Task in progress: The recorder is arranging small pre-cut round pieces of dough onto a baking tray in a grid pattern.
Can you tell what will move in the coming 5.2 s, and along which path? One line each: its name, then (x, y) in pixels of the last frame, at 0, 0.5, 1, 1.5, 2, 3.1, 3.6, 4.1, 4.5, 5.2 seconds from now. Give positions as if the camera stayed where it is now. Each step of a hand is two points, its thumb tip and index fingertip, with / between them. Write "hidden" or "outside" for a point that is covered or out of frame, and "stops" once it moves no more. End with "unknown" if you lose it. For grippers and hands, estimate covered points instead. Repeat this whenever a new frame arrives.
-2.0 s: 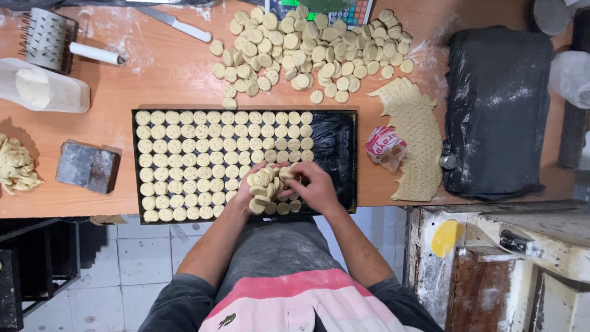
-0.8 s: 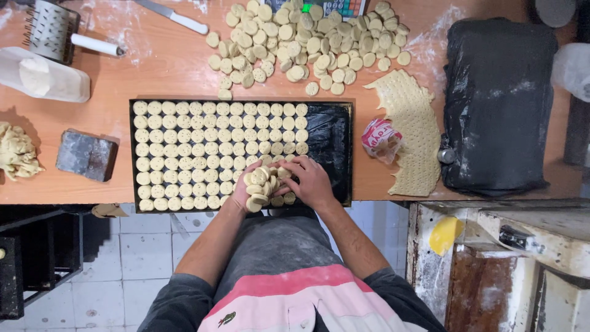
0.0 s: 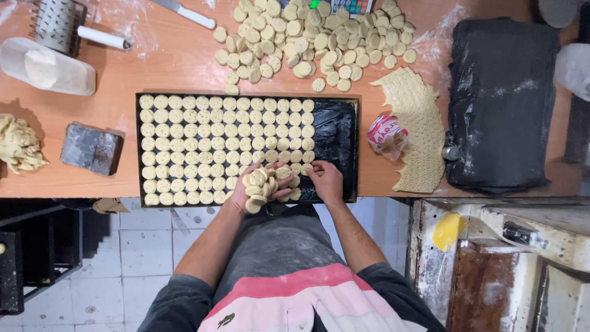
first handful of dough rounds: (261, 185) (258, 189) (257, 198) (268, 217) (269, 205) (294, 163) (293, 160) (295, 166) stops
small dough round: hidden (308, 172) (315, 183) (313, 185) stops
small dough round: hidden hidden hidden (284, 214) (326, 203) (310, 198) stops
small dough round: hidden hidden hidden hidden hidden (326, 139) (329, 100) stops
left hand: (260, 150)/(266, 172) (260, 163)/(284, 164) (260, 172)/(285, 173) (272, 188)/(290, 203) (266, 179)/(285, 186) (291, 140)/(311, 145) (288, 136)/(310, 139) (295, 134)/(311, 144) (297, 141)/(308, 147) (294, 144)/(301, 147)
right hand: (306, 172)/(313, 165) (307, 178)/(316, 169) (316, 185)/(322, 179) (291, 218)/(288, 208) (326, 206)/(330, 199) (331, 141)/(330, 133) (327, 109)/(328, 103) (302, 156)/(303, 144) (319, 142)/(315, 137) (307, 160)/(312, 151)

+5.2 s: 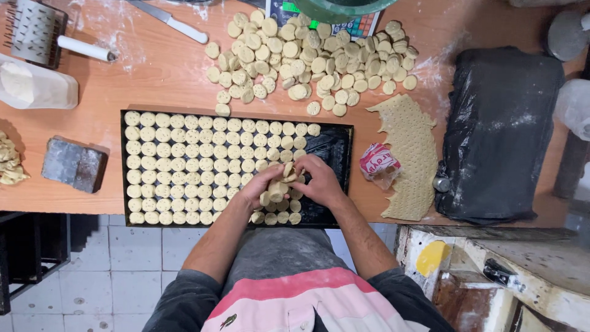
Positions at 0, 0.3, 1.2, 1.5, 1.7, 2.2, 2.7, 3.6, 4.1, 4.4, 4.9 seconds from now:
first handful of dough rounds: (277, 187) (275, 183) (273, 192) (271, 193) (272, 193) (273, 199) (267, 198) (267, 200) (267, 199) (275, 200) (273, 203)
small dough round: (289, 169) (304, 162) (312, 138) stops
small dough round: hidden hidden (288, 171) (311, 156) (311, 154) stops
small dough round: hidden hidden hidden hidden hidden (284, 177) (311, 165) (309, 164) (310, 164) stops
small dough round: hidden hidden hidden hidden hidden hidden hidden hidden hidden (286, 181) (315, 175)
left hand: (280, 164)/(288, 166) (280, 165)/(280, 160) (286, 175)/(287, 170) (274, 167)/(289, 173) (275, 170)/(290, 171) (276, 170)/(287, 175) (274, 172)/(286, 177) (272, 173)/(285, 179) (273, 171)/(288, 178) (277, 166)/(297, 182) (284, 180)/(294, 186)
right hand: (292, 183)/(297, 174) (305, 167)/(309, 157) (287, 171)/(288, 164) (314, 161)/(320, 152) (308, 164)/(317, 149) (283, 184)/(285, 172) (309, 175)/(313, 167) (306, 157)/(306, 153) (309, 172)/(314, 160) (299, 175)/(302, 161) (312, 186)/(317, 180)

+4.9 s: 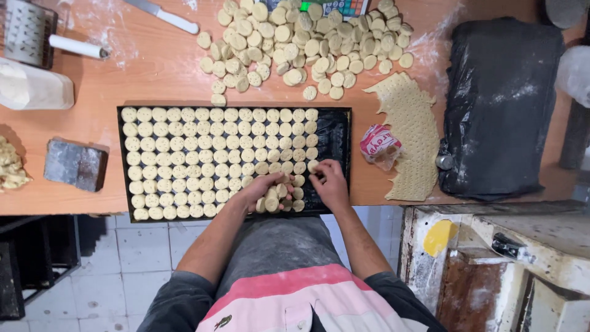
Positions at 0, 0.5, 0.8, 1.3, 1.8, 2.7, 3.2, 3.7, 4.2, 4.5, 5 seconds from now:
first handful of dough rounds: (273, 196) (278, 195) (284, 199) (275, 198) (273, 214) (273, 216) (282, 221) (286, 202) (274, 217) (273, 222) (273, 216)
small dough round: hidden hidden (298, 181) (314, 177) stops
small dough round: hidden hidden hidden hidden (287, 192) (309, 191) stops
small dough round: hidden hidden hidden hidden hidden hidden (289, 212) (297, 200) (309, 201) stops
left hand: (282, 173)/(293, 177) (284, 165)/(298, 181) (296, 174)/(304, 184) (282, 179)/(295, 175) (279, 192)/(291, 196) (278, 201)/(287, 203) (286, 223)/(295, 212) (302, 213)/(295, 198) (281, 206)/(289, 196) (285, 208)/(289, 201) (286, 204)/(289, 195)
right hand: (311, 176)/(316, 170) (310, 173)/(316, 166) (297, 185)/(298, 170) (312, 190)/(318, 181) (311, 188)/(318, 180) (305, 197)/(313, 191) (307, 205)/(314, 192) (294, 210)/(300, 200) (311, 208)/(315, 203) stops

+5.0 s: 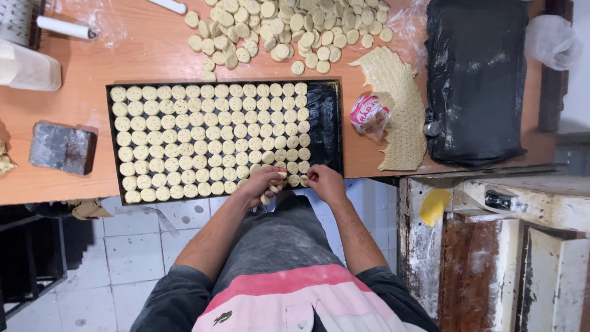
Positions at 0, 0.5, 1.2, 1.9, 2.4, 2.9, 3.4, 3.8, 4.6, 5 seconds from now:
first handful of dough rounds: (271, 190) (279, 178) (296, 154) (298, 142) (292, 151) (302, 135) (300, 140) hidden hidden hidden
small dough round: hidden (284, 173) (325, 111) (322, 85) stops
small dough round: hidden hidden hidden (308, 118) (325, 99) (326, 95) (320, 103) stops
small dough round: hidden hidden hidden hidden hidden (308, 126) (323, 112) (323, 111) (321, 114) hidden
small dough round: hidden hidden hidden hidden hidden hidden (300, 138) (306, 137) (323, 127) hidden
left hand: (283, 176)/(286, 170) (288, 181)/(289, 169) (304, 133)/(309, 131) (301, 109)/(309, 118) (293, 123)/(300, 128) (300, 105)/(316, 126) (299, 124)/(308, 134) (297, 118)/(305, 128) (272, 141)/(284, 148) (229, 80)/(222, 71)
right hand: (306, 185)/(309, 179) (301, 179)/(312, 177) (327, 110)/(332, 107) (309, 123)/(310, 110) (325, 107)/(328, 98) (325, 103)/(331, 93) (325, 113)/(326, 109) (323, 116)/(328, 113) (323, 127)/(327, 121) (288, 113)/(286, 93)

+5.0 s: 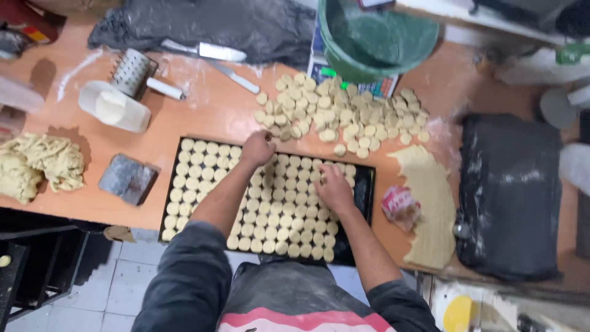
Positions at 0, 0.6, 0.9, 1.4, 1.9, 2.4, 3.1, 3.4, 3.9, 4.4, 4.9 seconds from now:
second handful of dough rounds: hidden (272, 124) (275, 136) (250, 117) (244, 129) (248, 121) (253, 123) (251, 123) (245, 125) (243, 132) (246, 131)
left hand: (274, 145)/(270, 136) (276, 135)/(263, 106) (273, 141)/(268, 125) (245, 105)/(256, 107) (242, 108)/(248, 112) (237, 103)/(249, 102) (231, 102)/(251, 102) (238, 109)/(251, 104) (230, 108)/(248, 106) (230, 118)/(246, 116) (234, 117)/(246, 115)
right hand: (320, 183)/(321, 166) (288, 121)/(267, 100) (282, 133)/(274, 120) (245, 125)/(246, 103) (264, 91)/(270, 83) (285, 131)/(275, 124) (245, 116)/(244, 111) (268, 100)/(269, 95) (291, 138)/(290, 131) (285, 116)/(290, 108) (285, 128)/(290, 118)

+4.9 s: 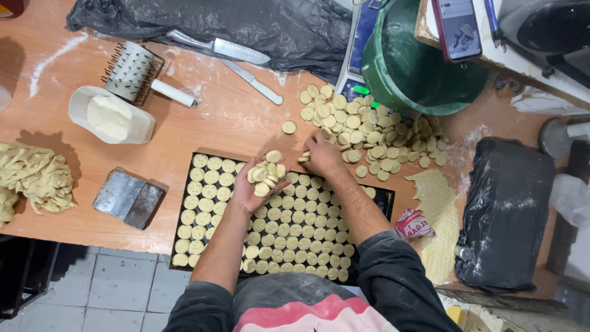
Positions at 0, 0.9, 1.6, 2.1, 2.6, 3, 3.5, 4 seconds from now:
second handful of dough rounds: (266, 173) (258, 169) (262, 165) (262, 166) (255, 169) (255, 175) (259, 175) (265, 177)
left hand: (253, 157)/(267, 155) (237, 151)/(257, 143) (242, 150)/(262, 141) (244, 151)/(265, 143) (236, 154)/(256, 147) (238, 158)/(256, 150) (240, 161)/(258, 152) (251, 164)/(266, 159)
right hand: (303, 163)/(308, 151) (280, 147)/(287, 140) (290, 161)/(292, 149) (307, 166)/(335, 146) (302, 162)/(308, 153) (301, 171)/(311, 165) (313, 170)/(330, 156) (260, 204)/(270, 184)

